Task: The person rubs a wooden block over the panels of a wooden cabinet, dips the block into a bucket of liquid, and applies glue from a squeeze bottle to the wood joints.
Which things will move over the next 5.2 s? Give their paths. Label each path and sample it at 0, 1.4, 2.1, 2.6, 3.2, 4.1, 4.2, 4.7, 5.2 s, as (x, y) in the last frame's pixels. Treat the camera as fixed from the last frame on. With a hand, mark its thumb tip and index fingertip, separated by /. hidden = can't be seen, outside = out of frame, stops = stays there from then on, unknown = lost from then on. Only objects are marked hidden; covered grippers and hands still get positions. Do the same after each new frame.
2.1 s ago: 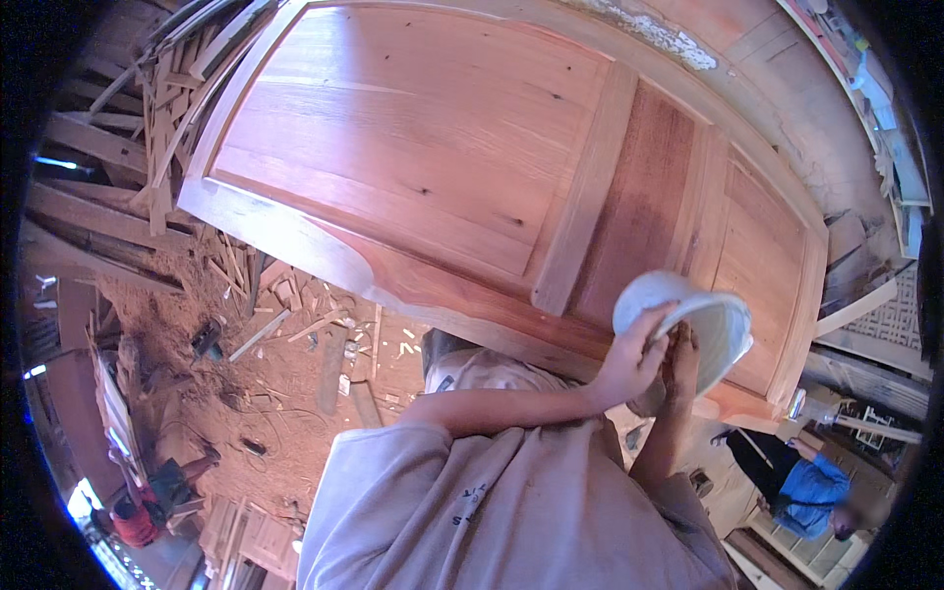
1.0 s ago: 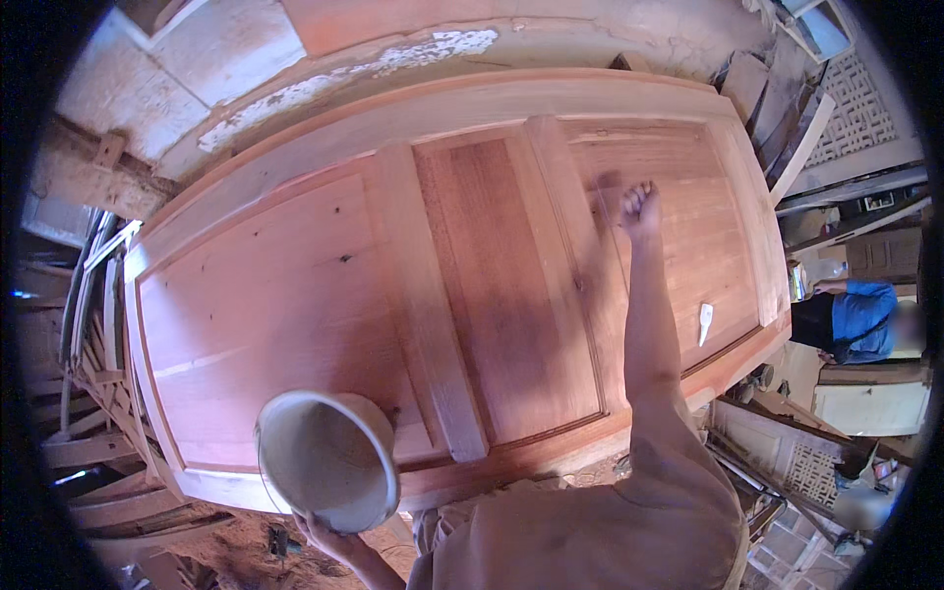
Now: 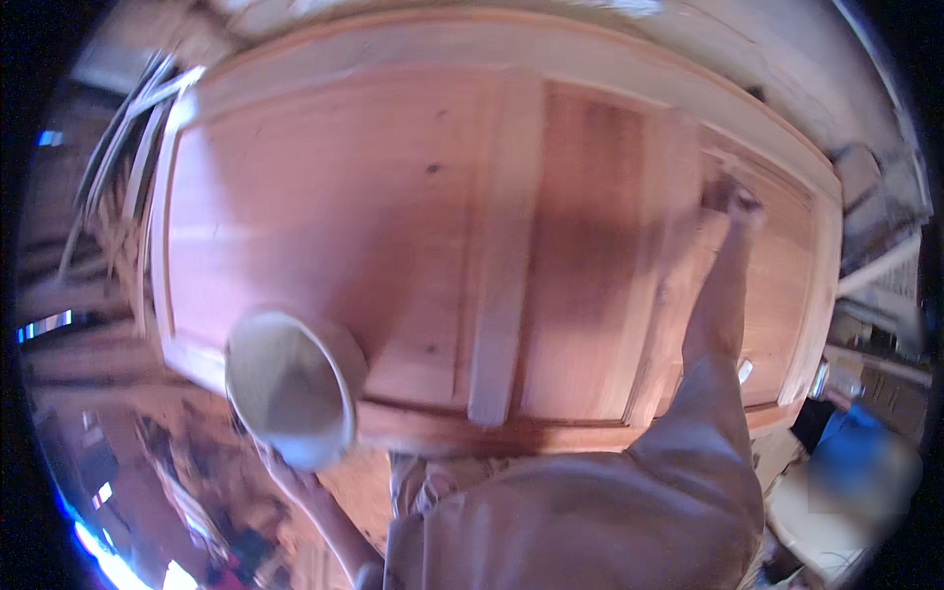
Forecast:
white plastic bucket: (295, 388) (233, 378) (231, 382) (226, 389) (227, 379) (161, 300) (162, 302) (178, 307) (188, 301)
left hand: (270, 448)/(260, 430) (201, 418)/(197, 404) (203, 424)/(200, 410) (206, 429)/(203, 417) (200, 417)/(194, 406) (148, 321)/(146, 306) (151, 326)/(149, 310) (159, 344)/(157, 329) (158, 337)/(157, 328)
right hand: (756, 191)/(753, 188) (468, 306)/(456, 328) (451, 250)/(448, 275) (489, 120)/(481, 139) (370, 152)/(367, 174) (195, 290)/(195, 279) (216, 288)/(212, 266) (217, 304)/(226, 301) (176, 191)/(179, 215)

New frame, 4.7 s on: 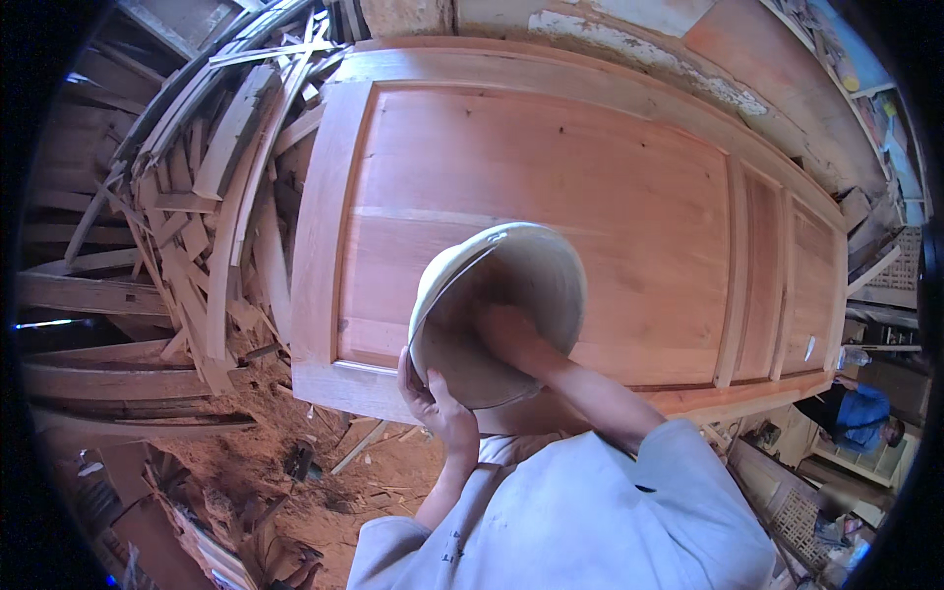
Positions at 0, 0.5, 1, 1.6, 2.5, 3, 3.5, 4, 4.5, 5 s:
white plastic bucket: (496, 313) (416, 311) (385, 325) (390, 328) (357, 329) (354, 321) (339, 323) (358, 324) (408, 303) (452, 311)
left hand: (429, 372)/(404, 351) (350, 367)/(333, 353) (321, 374)/(305, 358) (327, 376)/(310, 362) (299, 380)/(287, 363) (301, 379)/(286, 364) (286, 383)/(277, 370) (311, 370)/(298, 359) (361, 365)/(332, 347) (396, 381)/(370, 355)
right hand: (478, 317)/(479, 315) (553, 159)/(563, 190) (591, 105)/(583, 117) (506, 80)/(499, 89) (670, 139)/(664, 143) (656, 126)/(651, 131) (709, 156)/(706, 160) (712, 164)/(709, 161) (582, 214)/(579, 202) (445, 307)/(443, 285)

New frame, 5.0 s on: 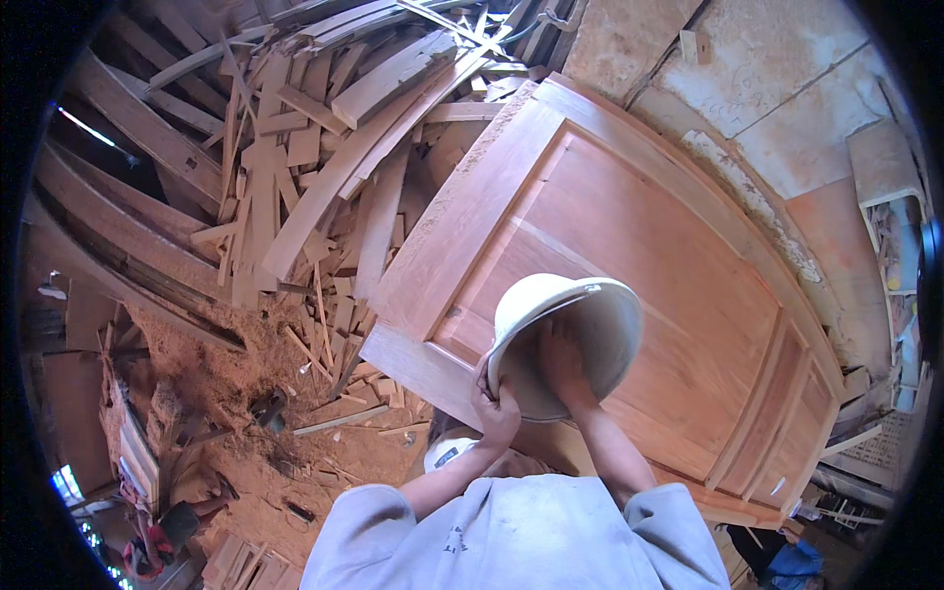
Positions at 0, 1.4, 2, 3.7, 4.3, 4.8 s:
white plastic bucket: (563, 345) (659, 303) (659, 303) (659, 303) (659, 303) (631, 298)
left hand: (502, 386)/(490, 353) (326, 340)/(322, 334) (365, 330)/(353, 328) (359, 348)/(357, 348) (358, 341)/(355, 341) (359, 331)/(355, 332)
right hand: (544, 339)/(551, 320) (473, 272)/(470, 299) (417, 278)/(411, 299) (577, 89)/(564, 95) (607, 112)/(597, 115) (654, 306)/(653, 312)

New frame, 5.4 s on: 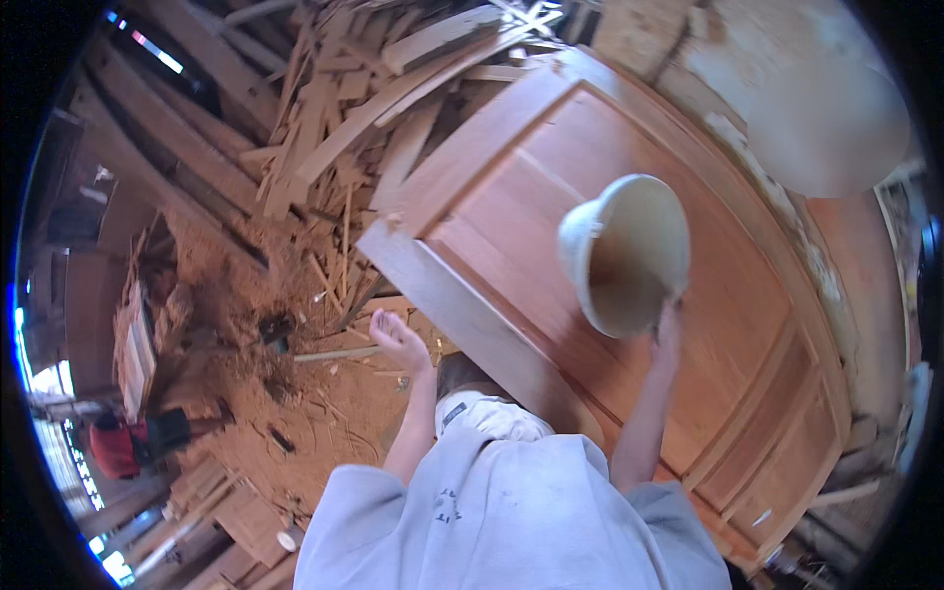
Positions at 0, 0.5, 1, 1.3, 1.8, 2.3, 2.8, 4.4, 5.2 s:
white plastic bucket: (627, 255) (662, 337) (663, 399) (571, 479) (494, 488) (512, 381) (532, 407) stops
left hand: (390, 315)/(381, 312) (498, 379)/(500, 368) (493, 440)/(491, 425) (480, 501)/(478, 475) (472, 506)/(462, 497) (512, 401)/(504, 395) (495, 424)/(488, 420) (583, 508)/(580, 498) (563, 454)/(548, 457)
right hand: (665, 296)/(673, 290) (673, 390)/(671, 379) (661, 456)/(666, 441) (608, 513)/(611, 501) (550, 507)/(555, 487) (618, 487)/(626, 480) (584, 529)/(583, 529) (756, 500)/(759, 501) (887, 292)/(872, 289)

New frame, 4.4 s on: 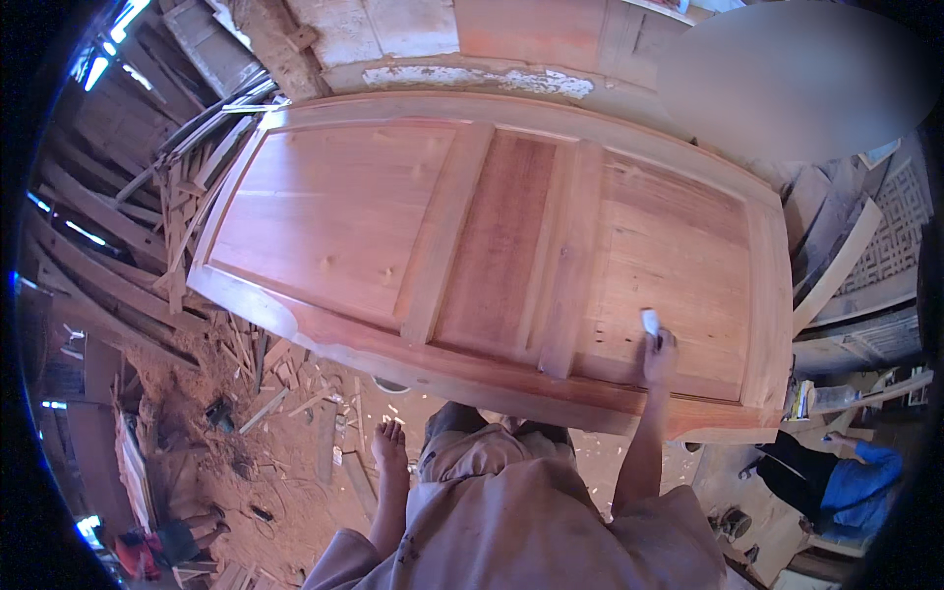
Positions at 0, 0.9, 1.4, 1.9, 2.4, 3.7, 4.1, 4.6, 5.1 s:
small white glue squeeze bottle: (651, 324) hidden hidden (629, 309) stops
flat wooden stick: hidden outside (403, 61) (376, 243) (339, 248) (307, 262) (322, 228) (327, 238) (330, 266)
left hand: (375, 425)/(383, 420) (363, 388)/(354, 396) (344, 375)/(352, 380) (337, 364)/(350, 370) (341, 360)/(352, 363) (284, 340)/(293, 354) (285, 340)/(294, 353) (279, 339)/(290, 351) (277, 341)/(289, 351)
right hand: (648, 335)/(657, 335) (458, 4)/(456, 24) (432, 96)/(428, 108) (411, 268)/(421, 246) (382, 272)/(370, 252) (345, 285)/(333, 272) (346, 257)/(339, 245) (364, 260)/(356, 247) (372, 296)/(358, 284)

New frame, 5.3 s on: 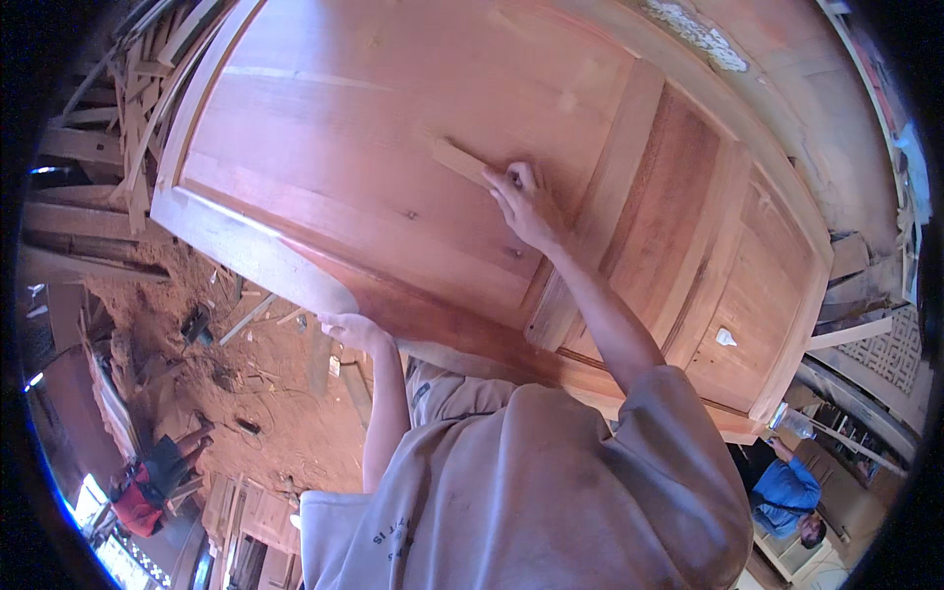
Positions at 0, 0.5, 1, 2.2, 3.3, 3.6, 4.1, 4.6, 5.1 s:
flat wooden stick: (468, 164) (562, 110) (565, 101) (611, 102) (554, 69) (549, 55) (524, 53) (556, 35) (478, 23)
right hand: (497, 197)/(488, 175) (557, 146)/(564, 126) (555, 122)/(565, 105) (594, 123)/(606, 110) (548, 81)/(557, 67) (538, 74)/(548, 62) (528, 73)/(540, 61) (545, 56)/(555, 47) (472, 47)/(481, 33)

